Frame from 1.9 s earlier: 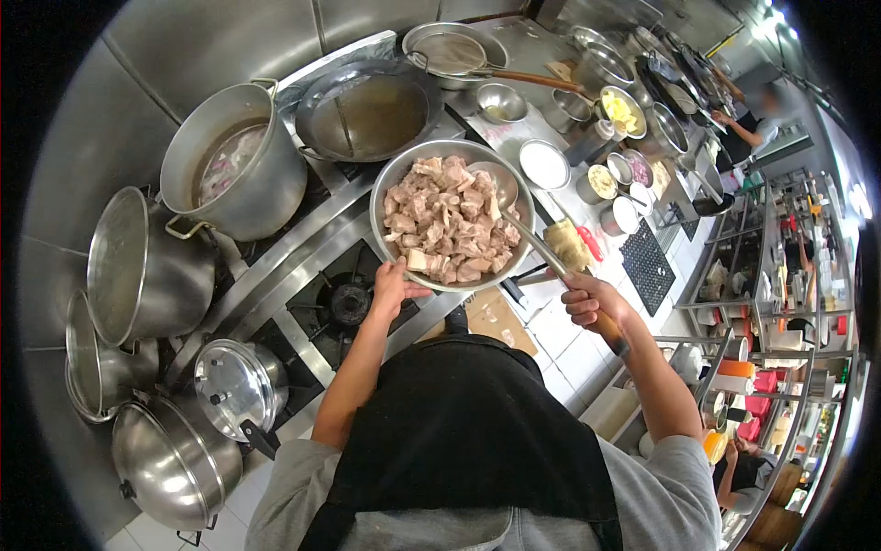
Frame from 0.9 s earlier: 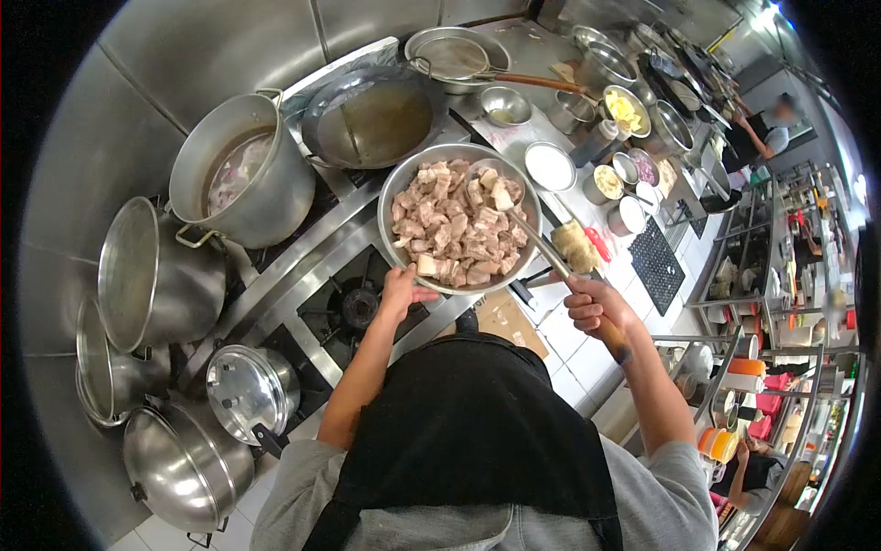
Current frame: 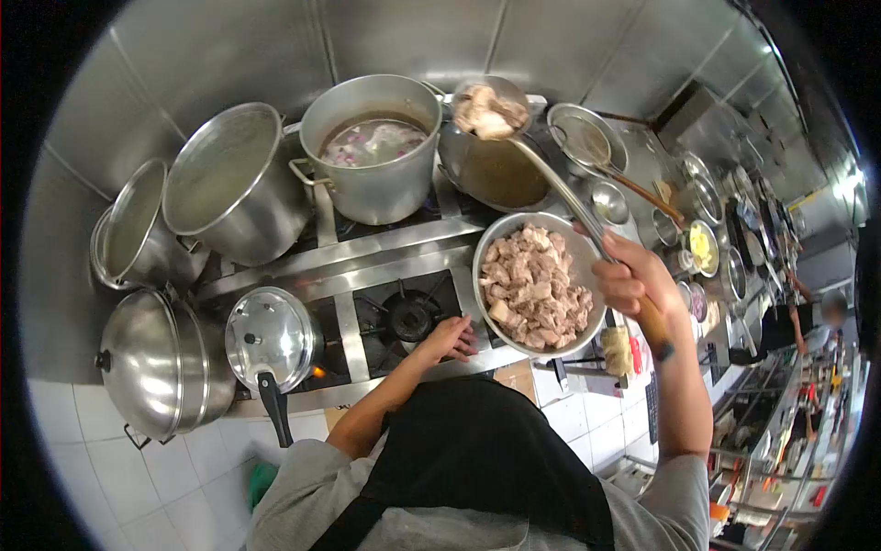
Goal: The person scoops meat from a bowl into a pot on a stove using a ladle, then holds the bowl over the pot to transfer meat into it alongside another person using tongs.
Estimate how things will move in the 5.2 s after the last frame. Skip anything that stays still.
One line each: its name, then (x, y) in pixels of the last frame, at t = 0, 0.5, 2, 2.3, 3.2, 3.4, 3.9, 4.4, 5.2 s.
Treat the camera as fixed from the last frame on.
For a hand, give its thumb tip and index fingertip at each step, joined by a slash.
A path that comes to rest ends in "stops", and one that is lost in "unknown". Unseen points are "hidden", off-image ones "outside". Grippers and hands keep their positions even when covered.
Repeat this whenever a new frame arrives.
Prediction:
steel colander bowl of meat: (538, 284) (538, 284) (570, 285) (564, 284) (581, 300) (582, 298) (586, 306) (588, 304) (566, 299)
long steel ladle with wooden handle: (570, 200) (425, 154) (620, 292) (602, 283) (631, 324) (614, 329) (630, 340) (637, 350) (630, 270)
left hand: (469, 314)/(471, 330) (452, 331)/(454, 338) (493, 314)/(494, 312) (492, 315)/(490, 309) (490, 299)/(489, 292) (490, 298)/(489, 292) (491, 303)/(488, 304) (494, 296)/(490, 300) (492, 293)/(487, 292)
right hand: (610, 237)/(584, 229) (446, 178)/(449, 178) (632, 322)/(627, 309) (621, 320)/(624, 297) (638, 356)/(638, 341) (619, 356)/(621, 339) (632, 370)/(628, 366) (646, 379)/(635, 374) (663, 319)/(642, 305)

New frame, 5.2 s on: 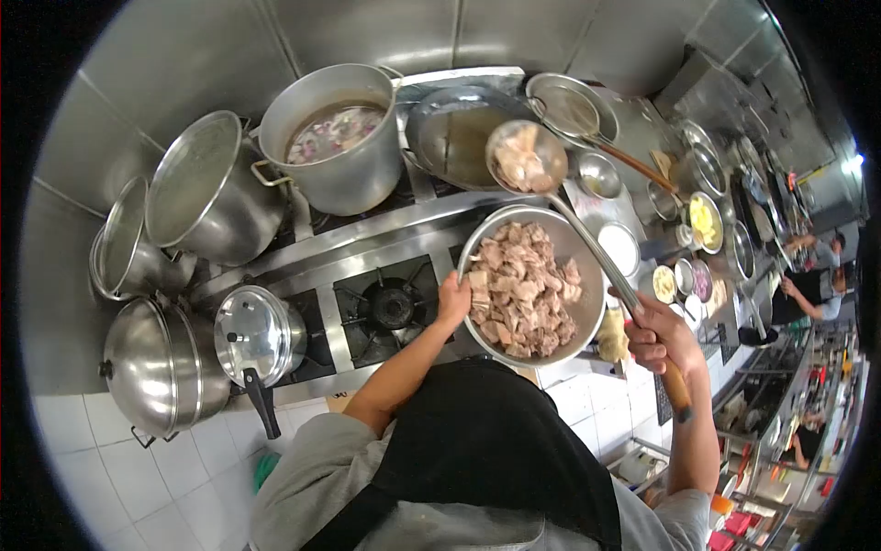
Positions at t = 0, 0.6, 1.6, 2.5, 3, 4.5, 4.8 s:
steel colander bowl of meat: (531, 285) (532, 289) (531, 289) (534, 287) (542, 275) (401, 84) (398, 83)
long steel ladle with wooden handle: (597, 252) (397, 139) (642, 259) (620, 236) stops
left hand: (466, 278)/(463, 277) (467, 277)/(465, 278) (462, 277)/(462, 277) (457, 276)/(455, 284) (457, 275)/(460, 276) (256, 142)/(293, 131) (257, 140)/(296, 120)
right hand: (639, 311)/(616, 292) (424, 178)/(420, 158) (639, 304)/(651, 282) (602, 293)/(609, 284) (625, 257)/(627, 245) (496, 4)/(492, 8) outside/(497, 2)

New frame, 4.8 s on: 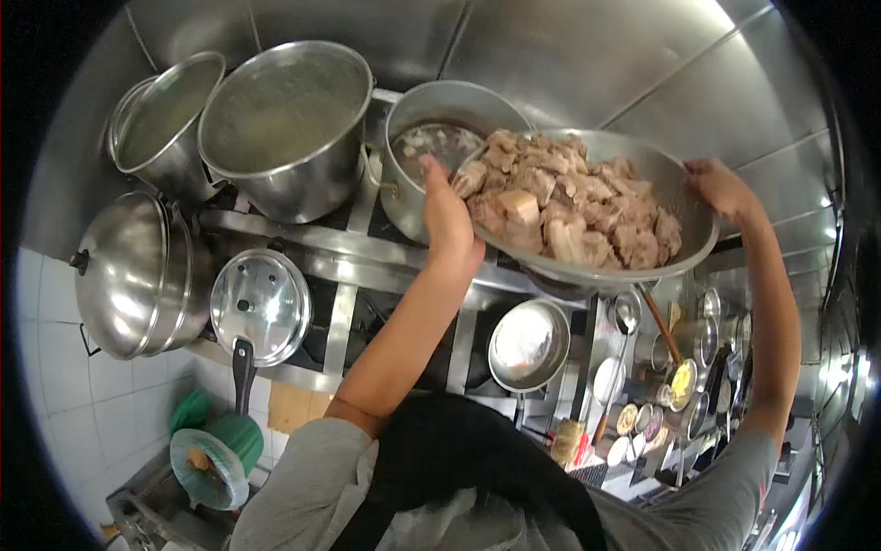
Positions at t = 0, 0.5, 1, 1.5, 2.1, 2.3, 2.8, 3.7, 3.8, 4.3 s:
steel colander bowl of meat: (584, 207) (583, 204) (577, 192) (564, 179) (563, 173) (564, 170) (558, 166) (554, 156) stops
left hand: (426, 157)/(466, 157) (428, 159)/(465, 153) (423, 142)/(457, 143) (401, 148)/(446, 139) (402, 150)/(443, 152) (398, 152)/(444, 151) (397, 150)/(434, 148) (413, 156)/(436, 154) (418, 156)/(438, 157) (437, 156)/(429, 159)
right hand: (689, 182)/(683, 180) (692, 179)/(686, 178) (689, 170)/(675, 159) (682, 148)/(667, 137) (677, 139)/(664, 133) (681, 147)/(669, 145) (668, 126)/(656, 121) (657, 112)/(651, 116) (654, 104)/(646, 106) (644, 101)/(644, 107)

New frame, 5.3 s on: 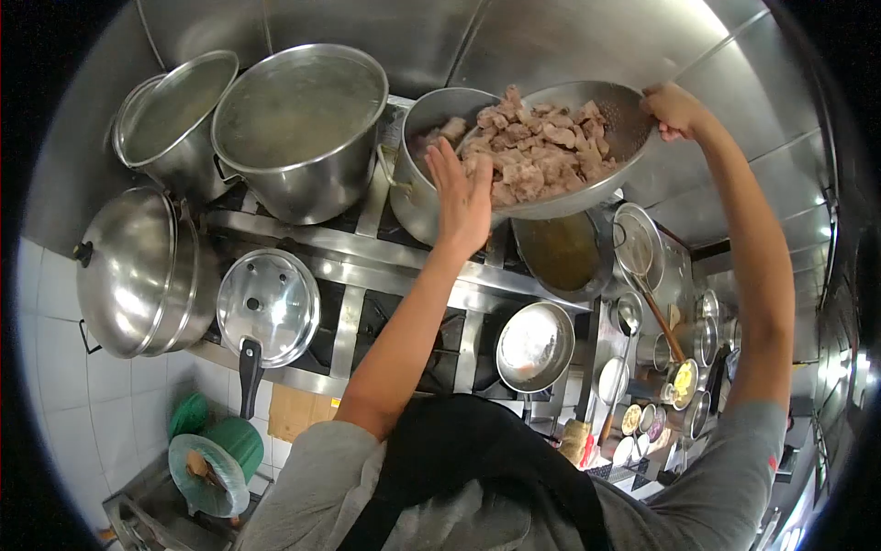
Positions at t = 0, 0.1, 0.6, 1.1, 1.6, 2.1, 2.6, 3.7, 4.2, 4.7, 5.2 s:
steel colander bowl of meat: (556, 152) (559, 150) (555, 149) (557, 147) (555, 148) (556, 148) (550, 149) (552, 152) (584, 158) (630, 190) (585, 162)
left hand: (489, 161)/(442, 145) (485, 157)/(444, 142) (472, 158)/(448, 145) (469, 157)/(451, 145) (487, 161)/(452, 148) (485, 165)/(452, 150) (477, 165)/(452, 147) (568, 227)/(548, 195) (581, 220)/(557, 204) (588, 222)/(570, 210) (582, 219)/(556, 211)
right hand: (645, 113)/(652, 119) (644, 104)/(651, 113) (640, 98)/(645, 106) (641, 97)/(645, 105) (643, 94)/(647, 99) (647, 100)/(650, 107) (644, 104)/(649, 110) (640, 115)/(647, 125) (639, 115)/(644, 136) (633, 370)/(634, 370) (617, 400)/(624, 396)

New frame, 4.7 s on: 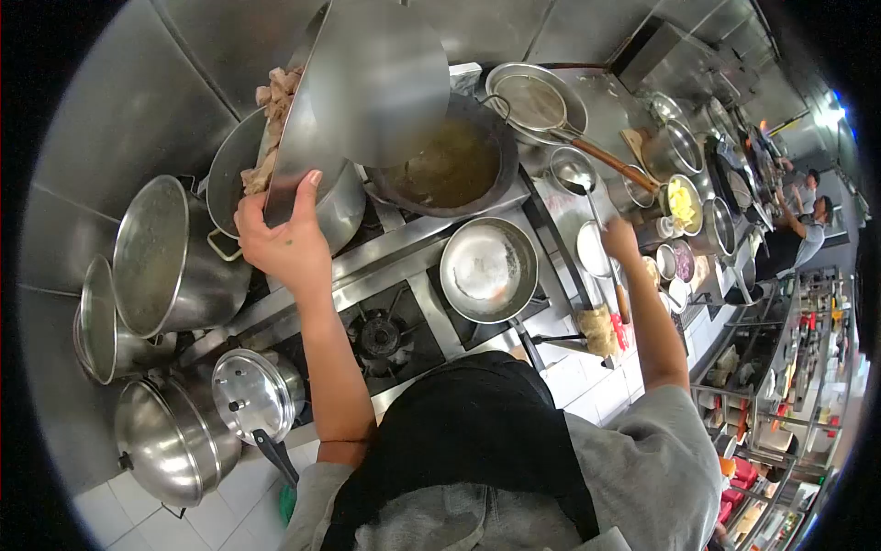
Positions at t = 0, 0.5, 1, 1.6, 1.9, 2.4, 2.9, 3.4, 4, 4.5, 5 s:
steel colander bowl of meat: (344, 96) (270, 132) (245, 155) (221, 180) (219, 186) (217, 186) (214, 193) (216, 193) (217, 194) stops
long steel ladle with wooden handle: (602, 237) (606, 238) (657, 180) (252, 40) (250, 50) (212, 55) (252, 56) (175, 72) (186, 186) (156, 138) (193, 168)
left hand: (322, 176)/(293, 186) (320, 175)/(287, 198) (305, 177)/(284, 201) (265, 182)/(264, 200) (264, 176)/(261, 195) (254, 177)/(255, 193) (246, 180)/(248, 192) stops
right hand: (608, 229)/(609, 227) (614, 267)/(620, 258) (654, 270)/(658, 262) (294, 23)/(290, 15) (285, 34)/(292, 30) (239, 26)/(236, 24) (282, 22)/(290, 16) unknown

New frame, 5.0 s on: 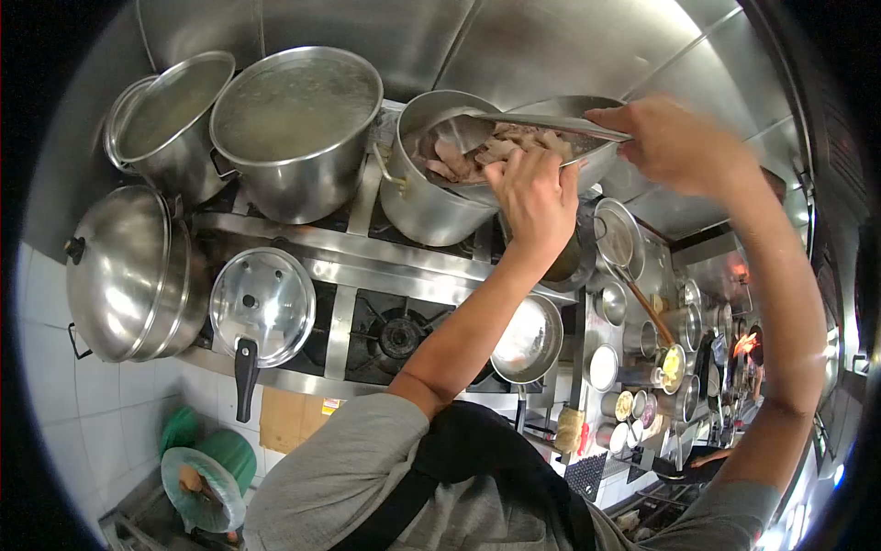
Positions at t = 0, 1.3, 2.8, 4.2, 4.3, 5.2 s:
steel colander bowl of meat: (530, 152) (517, 151) (511, 154) (513, 161) (513, 161) (553, 163)
long steel ladle with wooden handle: (564, 127) (574, 109) (656, 66) (624, 113) (604, 115) (680, 143)
left hand: (575, 167)/(561, 172) (577, 153)/(563, 161) (575, 150)/(564, 157) (598, 139)/(585, 148) (592, 140)/(579, 151) (599, 181)/(584, 184)
right hand: (634, 151)/(601, 112) (661, 146)/(629, 100) (792, 117)/(748, 72) (714, 118)/(680, 101) (701, 126)/(669, 103) (757, 222)/(748, 184)

